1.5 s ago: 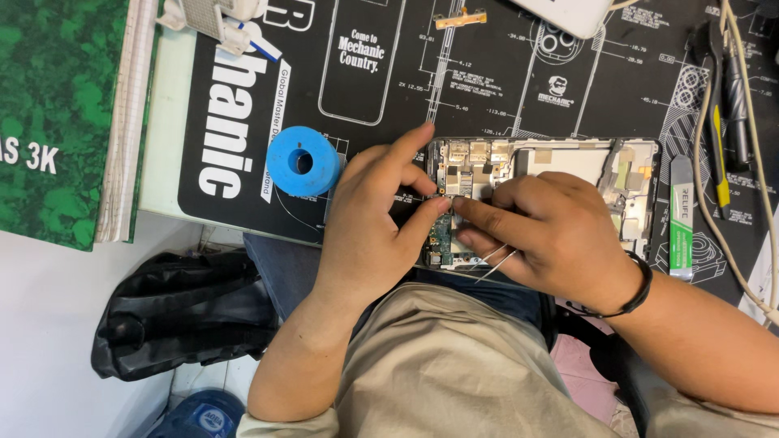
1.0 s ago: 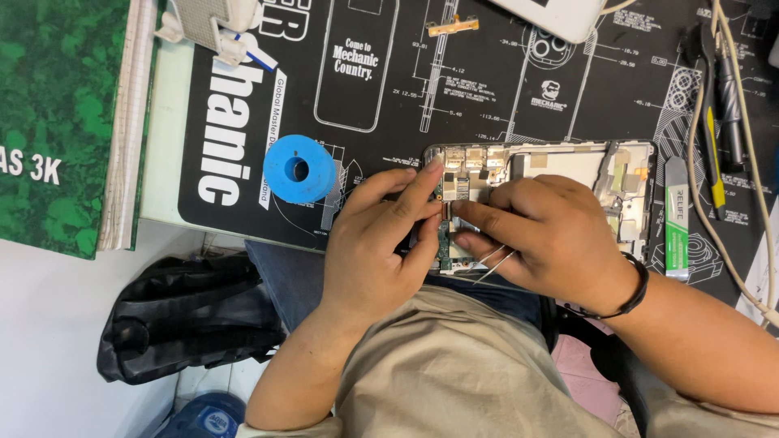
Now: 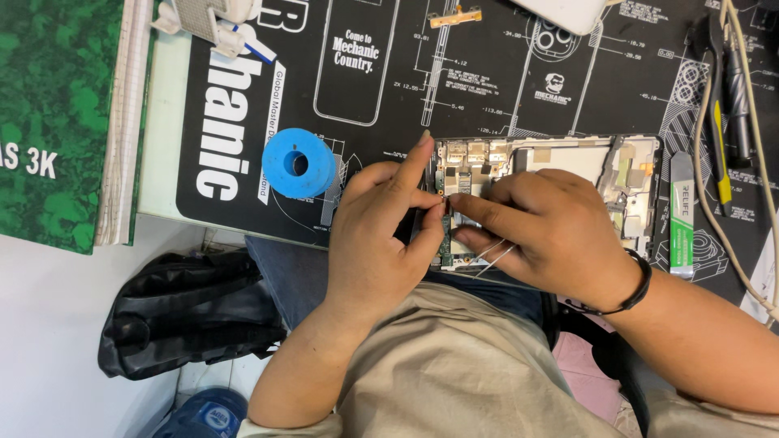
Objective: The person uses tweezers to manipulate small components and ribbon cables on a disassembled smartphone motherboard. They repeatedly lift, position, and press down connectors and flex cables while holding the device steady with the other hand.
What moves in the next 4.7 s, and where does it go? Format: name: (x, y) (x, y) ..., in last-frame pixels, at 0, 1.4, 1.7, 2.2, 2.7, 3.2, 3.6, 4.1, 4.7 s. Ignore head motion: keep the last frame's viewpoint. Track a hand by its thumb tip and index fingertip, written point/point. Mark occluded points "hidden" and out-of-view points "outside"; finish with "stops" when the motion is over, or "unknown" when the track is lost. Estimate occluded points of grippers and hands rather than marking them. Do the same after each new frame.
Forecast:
curved metal tweezers: (495, 254) (488, 252) (489, 261) (477, 256) (476, 257) (486, 251) (482, 250) (482, 251) (488, 253)
opened phone chassis with motherboard: (544, 203) (527, 192) (560, 200) (527, 205) (528, 204) (538, 194) (516, 192) (529, 199) (553, 203)
left hand: (440, 211)/(431, 137) (412, 181)/(379, 127) (431, 207)/(426, 148) (419, 210)/(414, 146) (420, 208)/(408, 144) (433, 199)/(404, 133) (400, 182)/(372, 132) (413, 189)/(396, 132) (434, 200)/(422, 135)
right hand: (461, 237)/(456, 204) (478, 238)/(481, 210) (469, 246)/(465, 206) (445, 238)/(445, 204) (441, 242)/(440, 206) (471, 242)/(482, 211) (474, 241)/(488, 218) (477, 240)/(490, 215) (478, 247)/(488, 217)

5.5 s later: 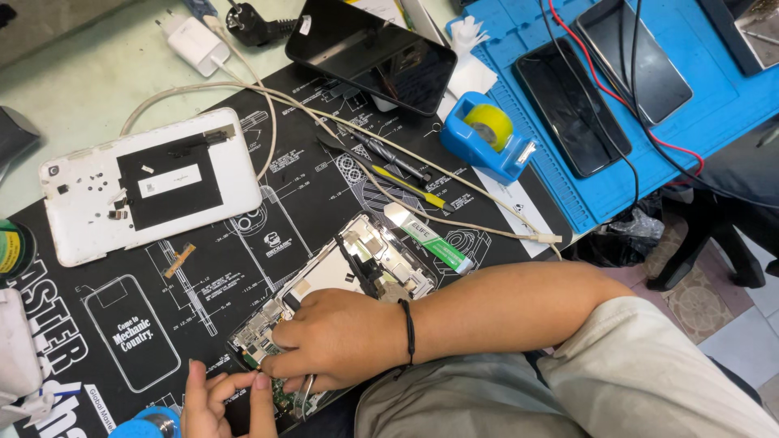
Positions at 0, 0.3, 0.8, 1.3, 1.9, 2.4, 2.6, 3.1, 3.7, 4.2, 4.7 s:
curved metal tweezers: (304, 392) (305, 390) (295, 400) (295, 406) (298, 407) stops
opened phone chassis with motherboard: (333, 314) (331, 313) (316, 320) (293, 348) (290, 353) stops
left hand: (264, 377)/(197, 366) (262, 374)/(196, 368) (255, 404)/(195, 378) (244, 413)/(180, 388) (244, 413)/(161, 396) (244, 412)/(163, 395) (244, 412)/(159, 396) (247, 411)/(164, 395) (246, 411)/(164, 397) (247, 410)/(169, 398) (258, 429)/(177, 424)
right hand: (296, 396)/(276, 373) (298, 390)/(279, 370) (284, 407)/(250, 385) (275, 415)/(236, 390) (275, 417)/(241, 392) (276, 418)/(242, 395) (277, 419)/(246, 394) stops

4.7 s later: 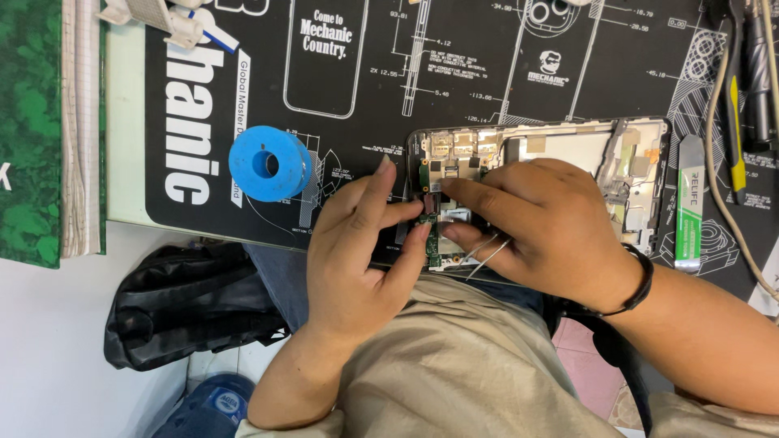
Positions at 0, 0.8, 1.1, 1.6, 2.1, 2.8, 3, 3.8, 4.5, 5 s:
left hand: (423, 227)/(388, 157) (432, 229)/(408, 167) (433, 230)/(413, 167) (437, 228)/(414, 165) (435, 229)/(418, 168) (434, 229)/(408, 162) (431, 234)/(418, 175) (436, 236)/(409, 171) (439, 235)/(441, 189) (429, 236)/(421, 177)
right hand: (448, 236)/(447, 189) (450, 239)/(442, 214) (450, 239)/(439, 213) (451, 241)/(442, 215) (448, 238)/(440, 216) (450, 243)/(443, 208) (452, 244)/(448, 200) (453, 239)/(450, 200) (457, 234)/(455, 201) (455, 238)/(452, 207)

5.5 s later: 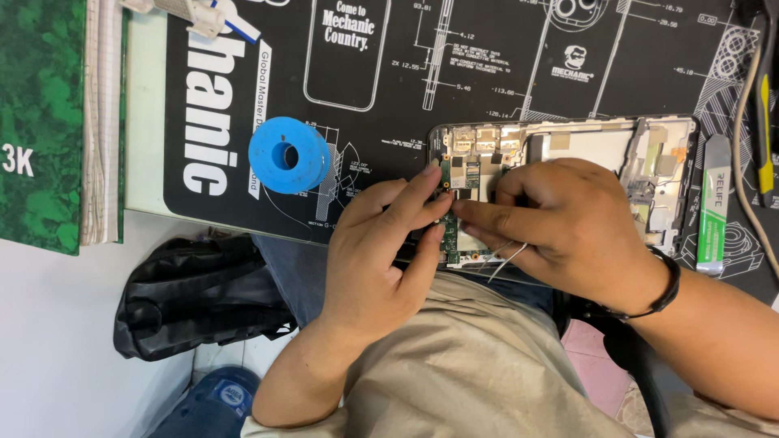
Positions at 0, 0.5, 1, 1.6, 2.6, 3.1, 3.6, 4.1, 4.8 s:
curved metal tweezers: (510, 258) (500, 260) (533, 234) (586, 63) (583, 89) stops
opened phone chassis with motherboard: (560, 193) (559, 195) (552, 198) (563, 209) (535, 191) (533, 190) (531, 190) (533, 194) (546, 194)
left hand: (438, 226)/(433, 165) (438, 228)/(398, 140) (459, 242)/(408, 155) (477, 255)/(422, 150) (476, 254)/(432, 149) (474, 256)/(435, 153) (471, 257)/(439, 159) (472, 258)/(449, 168) (474, 269)/(451, 168)
right hand: (466, 232)/(461, 218) (471, 236)/(456, 218) (494, 220)/(488, 177) (579, 102)/(584, 46) (507, 250)/(510, 199) (512, 254)/(513, 198) (513, 261)/(509, 207) (522, 267)/(506, 213) (494, 284)/(514, 206)

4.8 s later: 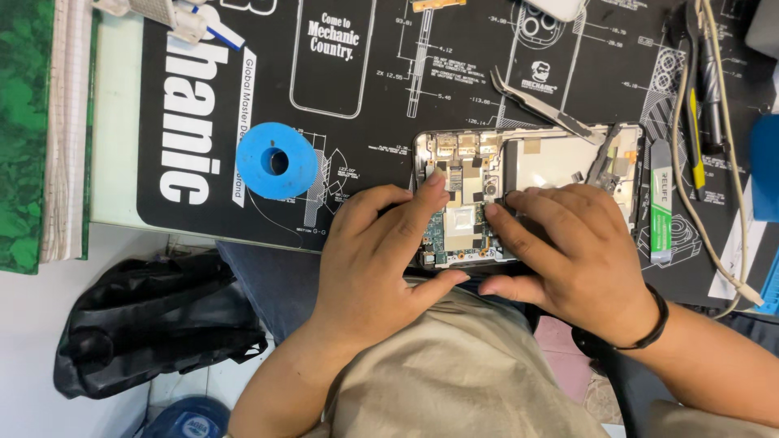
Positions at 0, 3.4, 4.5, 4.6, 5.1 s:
small orange flex cable strip: (438, 4) (438, 4) (459, 33) (461, 36) (546, 233)
opened phone chassis with motherboard: (528, 197) (542, 232) (540, 222) (538, 223) (547, 217)
left hand: (459, 275)/(439, 177) (295, 314)/(102, 299) (429, 237)/(394, 161) (430, 236)/(394, 162) (452, 261)/(439, 205)
right hand: (479, 287)/(493, 213) (495, 286)/(482, 267) outside (501, 62)/(518, 62) (560, 246)/(577, 252)

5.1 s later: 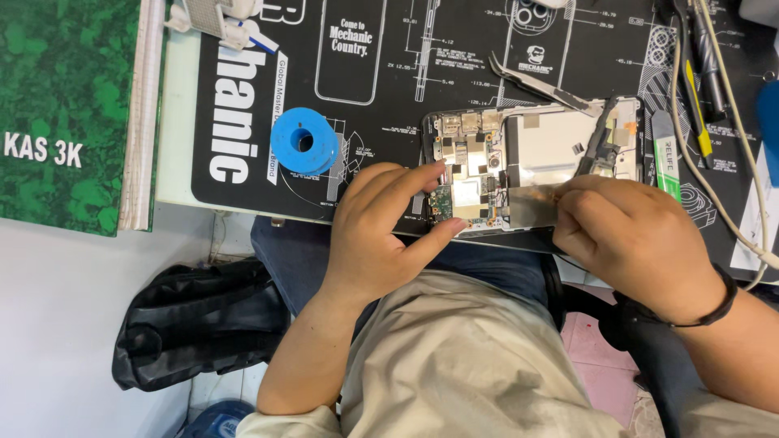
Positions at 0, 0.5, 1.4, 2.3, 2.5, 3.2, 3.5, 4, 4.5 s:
small orange flex cable strip: (542, 195) (537, 199) (589, 175) (605, 173) (588, 182) (493, 207) stops
left hand: (457, 222)/(440, 168) (457, 222)/(442, 166) (473, 246)/(451, 153) (482, 246)/(441, 134) (484, 246)/(438, 133) (477, 243)/(455, 155) (471, 243)/(464, 211) (472, 242)/(464, 216) (473, 243)/(462, 219)
right hand: (559, 212)/(574, 213) (565, 226)/(561, 214) (591, 221)/(607, 209) (620, 202)/(629, 193) (596, 220)/(609, 211) (509, 240)/(509, 230) (507, 239)/(508, 227) stops

